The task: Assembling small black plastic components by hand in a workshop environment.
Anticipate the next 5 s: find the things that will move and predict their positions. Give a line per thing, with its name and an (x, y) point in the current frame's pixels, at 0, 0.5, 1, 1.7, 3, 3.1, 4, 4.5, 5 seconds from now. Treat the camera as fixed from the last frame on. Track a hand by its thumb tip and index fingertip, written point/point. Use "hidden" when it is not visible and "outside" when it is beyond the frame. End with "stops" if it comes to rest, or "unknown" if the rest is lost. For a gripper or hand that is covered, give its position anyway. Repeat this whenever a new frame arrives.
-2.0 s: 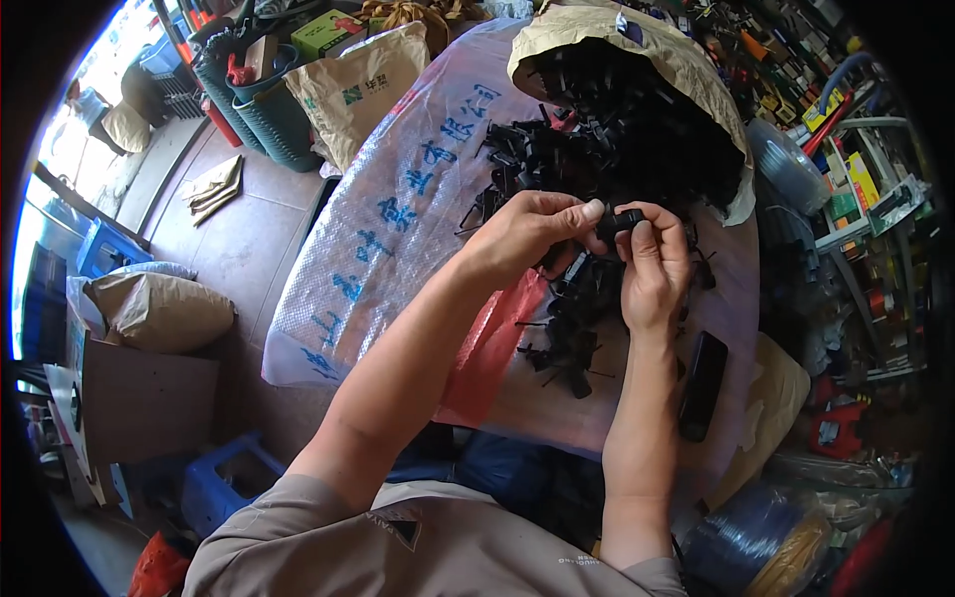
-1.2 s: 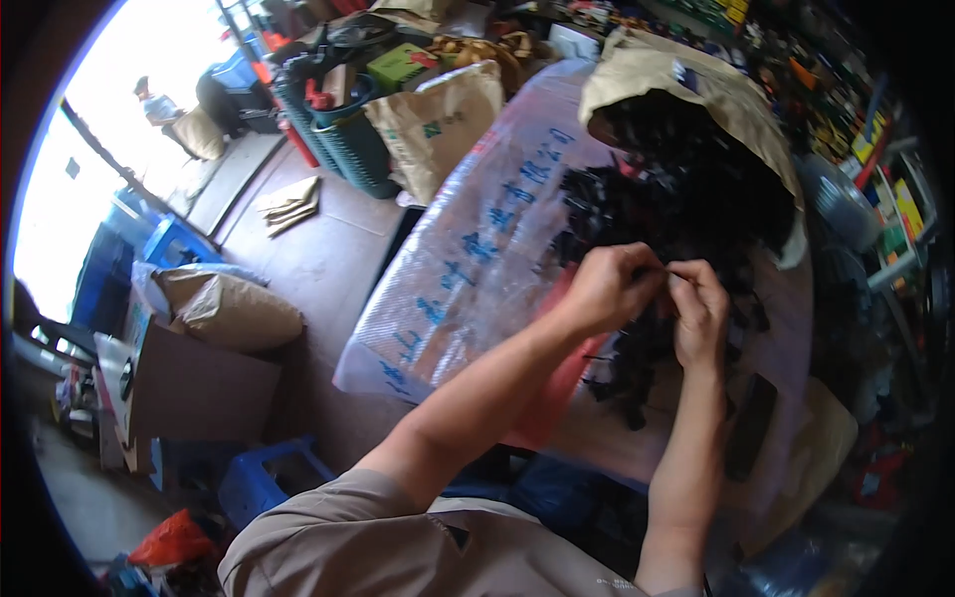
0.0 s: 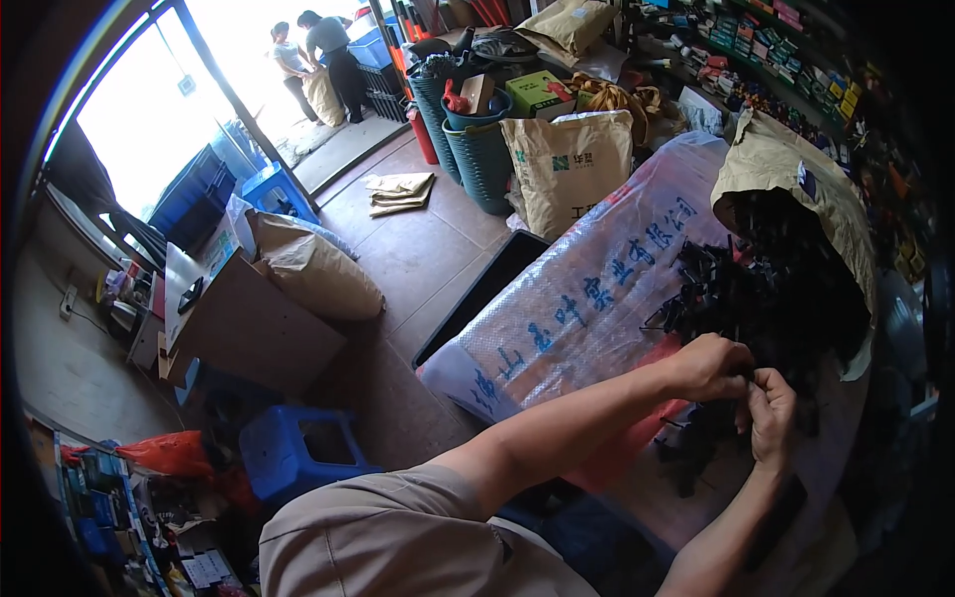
handful of black plastic pieces: hidden (705, 328) hidden hidden hidden hidden hidden (686, 303) (694, 333)
left hand: (742, 385)/(745, 366) (721, 296)/(726, 301) (745, 345)/(752, 344) (753, 349)/(754, 340) (750, 379)/(750, 360) (747, 363)/(749, 345) (741, 374)/(747, 366) (695, 266)/(705, 267) (722, 299)/(720, 307)
right hand: (750, 379)/(746, 385) (747, 372)/(754, 361) (773, 373)/(770, 377) (766, 367)/(764, 374) (764, 369)/(763, 364) (763, 362)/(763, 354) (757, 377)/(754, 379) (737, 369)/(743, 356) (744, 365)/(747, 357)

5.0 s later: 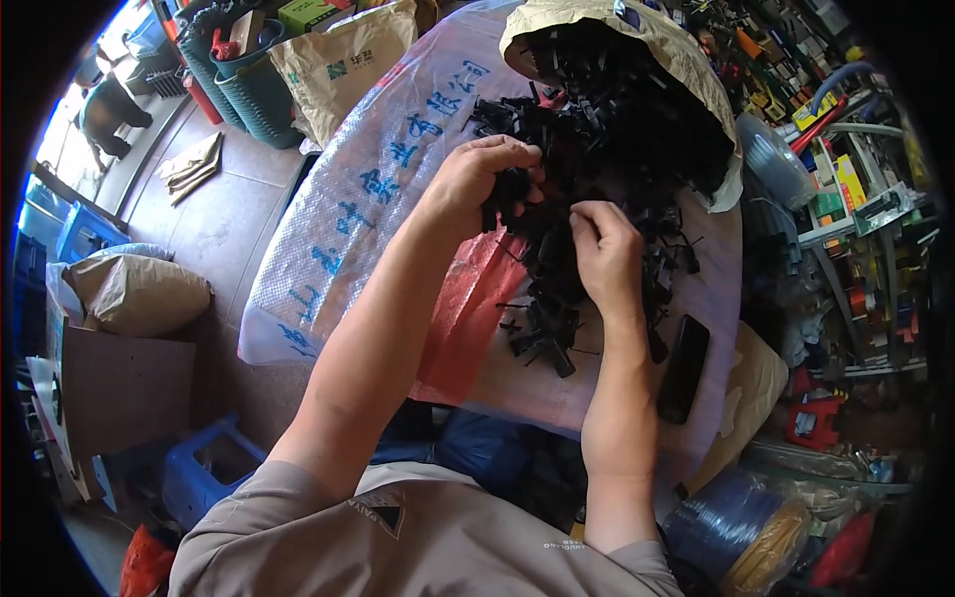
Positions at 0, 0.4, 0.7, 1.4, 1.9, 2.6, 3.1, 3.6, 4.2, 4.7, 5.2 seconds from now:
black plastic component: (575, 219) (590, 201) (594, 202) (598, 202) (596, 201) (598, 201) (605, 197) hidden hidden hidden hidden
black plastic component: hidden hidden hidden hidden hidden hidden hidden (574, 231) (626, 216) (624, 226) (603, 209)
handful of black plastic pieces: (507, 194) (520, 224) (525, 224) (538, 224) (547, 224) (558, 207) (565, 194) (467, 128) hidden hidden hidden
left hand: (533, 148)/(534, 157) (567, 185)/(565, 176) (581, 208)/(585, 190) (593, 216)/(593, 193) (573, 189)/(580, 193) (591, 207)/(593, 198) (600, 205)/(602, 175) (459, 80)/(464, 68) (572, 199)/(578, 163) (620, 247)/(612, 213) (605, 222)/(594, 205)
right hand: (584, 215)/(585, 205) (603, 209)/(612, 206) (607, 206)/(608, 206) (605, 213)/(605, 212) (609, 213)/(613, 193) (607, 209)/(606, 200) (620, 210)/(615, 201) (573, 237)/(586, 208) (646, 201)/(643, 206) (651, 197)/(632, 206) (631, 200)/(616, 192)

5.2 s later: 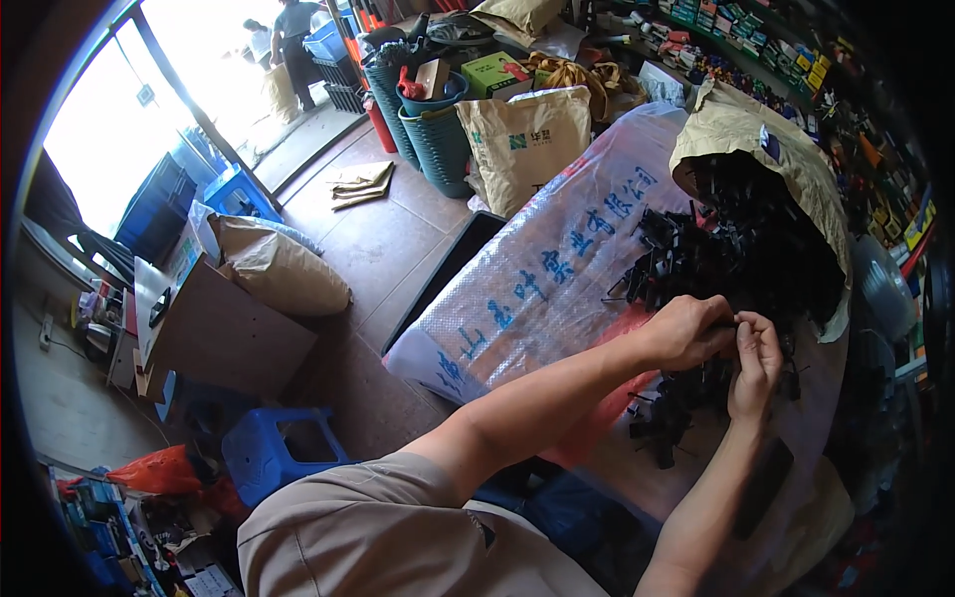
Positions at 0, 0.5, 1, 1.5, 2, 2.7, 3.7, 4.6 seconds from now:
black plastic component: (731, 325) (725, 322) (733, 307) (730, 322) (708, 309) hidden hidden hidden
left hand: (730, 337)/(725, 321) (725, 322)/(716, 318) (725, 302)/(723, 303) (723, 330)/(727, 315) (696, 300)/(702, 290) (711, 325)/(711, 292) (715, 324)/(716, 310) (707, 284)/(710, 282)
right hand: (754, 321)/(744, 312) (739, 324)/(731, 321) (738, 325)/(741, 305) (738, 328)/(731, 334) (711, 325)/(712, 314) (726, 316)/(722, 313) (727, 326)/(719, 337) (715, 324)/(719, 320)

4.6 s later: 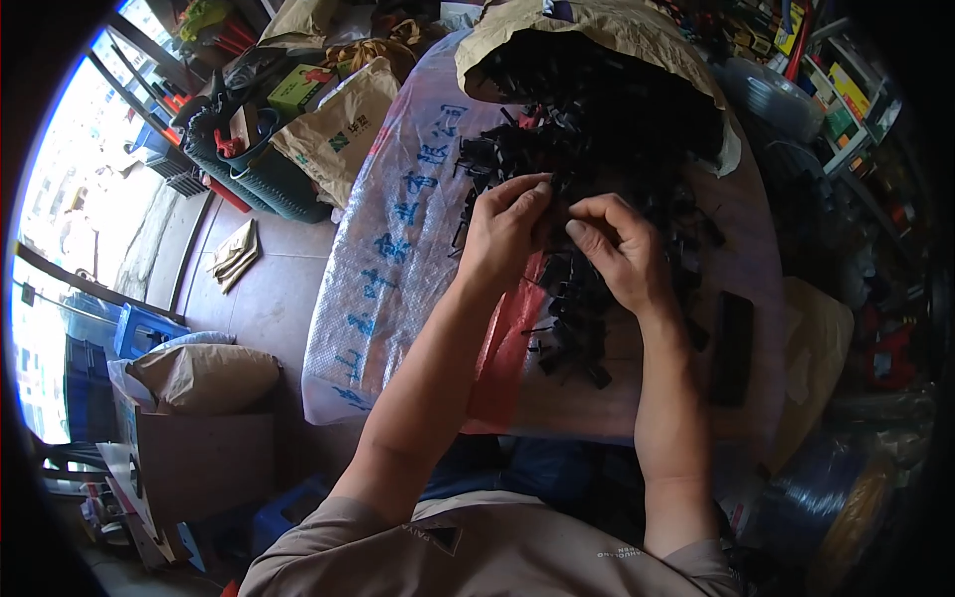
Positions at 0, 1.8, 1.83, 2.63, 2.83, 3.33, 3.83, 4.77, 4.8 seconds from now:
black plastic component: hidden (604, 204) (608, 205) (586, 211) (593, 215) (592, 207) (581, 215) hidden hidden
handful of black plastic pieces: hidden (518, 226) (526, 231) (544, 240) (549, 243) (560, 249) hidden hidden hidden
left hand: (546, 184)/(555, 179) (535, 190)/(540, 174) (549, 200)/(553, 179) (580, 216)/(579, 209) (583, 220)/(581, 214) (578, 204)/(586, 208) (569, 219)/(572, 198) (598, 234)/(589, 198) (601, 236)/(592, 200)
right hand: (575, 221)/(579, 214) (621, 189)/(605, 189) (628, 186)/(614, 193) (599, 204)/(588, 201) (603, 211)/(590, 208) (601, 213)/(596, 215) (583, 228)/(582, 226) (632, 188)/(621, 199) (631, 188)/(620, 199)

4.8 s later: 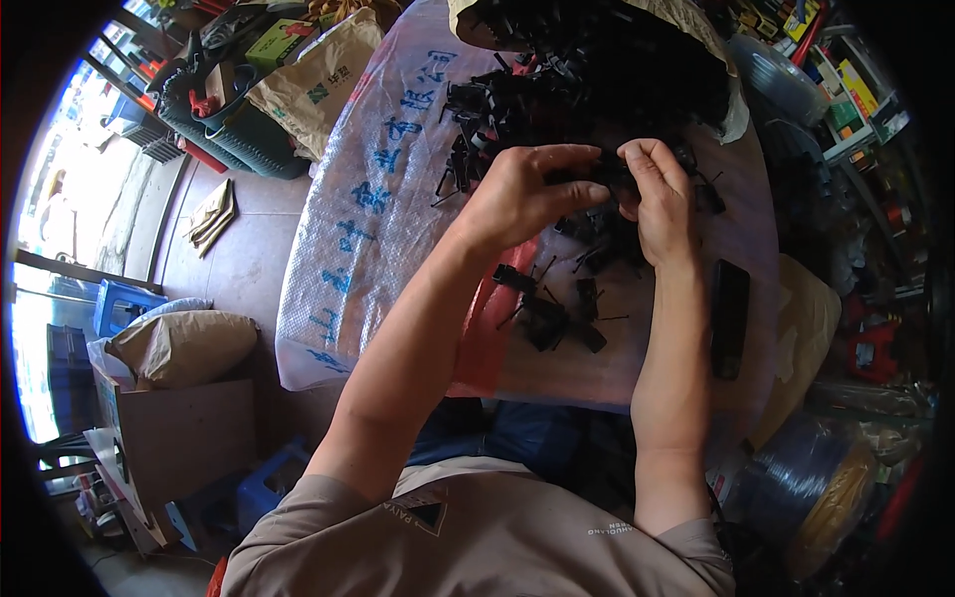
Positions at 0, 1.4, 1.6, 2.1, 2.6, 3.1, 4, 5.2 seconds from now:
black plastic component: (612, 170) (606, 171) (605, 170) (597, 172) (591, 189) (585, 173) hidden hidden
handful of black plastic pieces: hidden hidden hidden (539, 222) (562, 225) (560, 214) hidden hidden
left hand: (602, 191)/(592, 153) (595, 180)/(595, 166) (594, 176)/(594, 161) (575, 167)/(586, 172) (583, 197)/(584, 177) (571, 175)/(576, 161) (476, 149)/(477, 118) (585, 169)/(578, 166)
right hand: (634, 145)/(622, 155) (618, 168)/(606, 161) (617, 163)/(606, 153) (614, 165)/(608, 173) (598, 189)/(592, 192) (594, 185)/(588, 181) (612, 151)/(606, 155) (607, 172)/(598, 155)

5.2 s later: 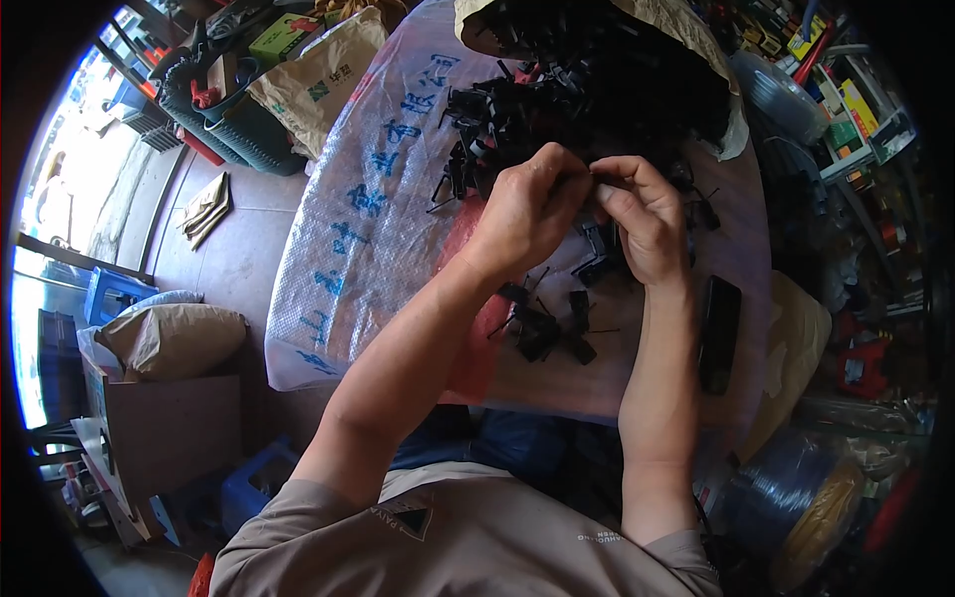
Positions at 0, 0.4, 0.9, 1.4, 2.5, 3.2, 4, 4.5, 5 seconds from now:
black plastic component: hidden hidden hidden (573, 218) (589, 176) (594, 179) hidden hidden hidden
black plastic component: hidden hidden hidden hidden hidden hidden (545, 211) (596, 178) (582, 171)
handful of black plastic pieces: hidden hidden hidden (510, 183) hidden hidden (493, 168) (540, 182) hidden
left hand: (584, 182)/(576, 178) (592, 188)/(591, 180) (561, 171)/(562, 161) (525, 145)/(535, 144) (585, 185)/(579, 184) (581, 185)/(582, 180) (492, 128)/(521, 123) (584, 195)/(572, 146) (570, 177)/(570, 167)
right hand: (605, 186)/(597, 169) (605, 188)/(602, 187) (595, 200)/(596, 191) (593, 233)/(594, 200) (604, 177)/(597, 163) (601, 190)/(595, 185) (547, 214)/(539, 186) (623, 159)/(609, 171) (602, 171)/(594, 156)

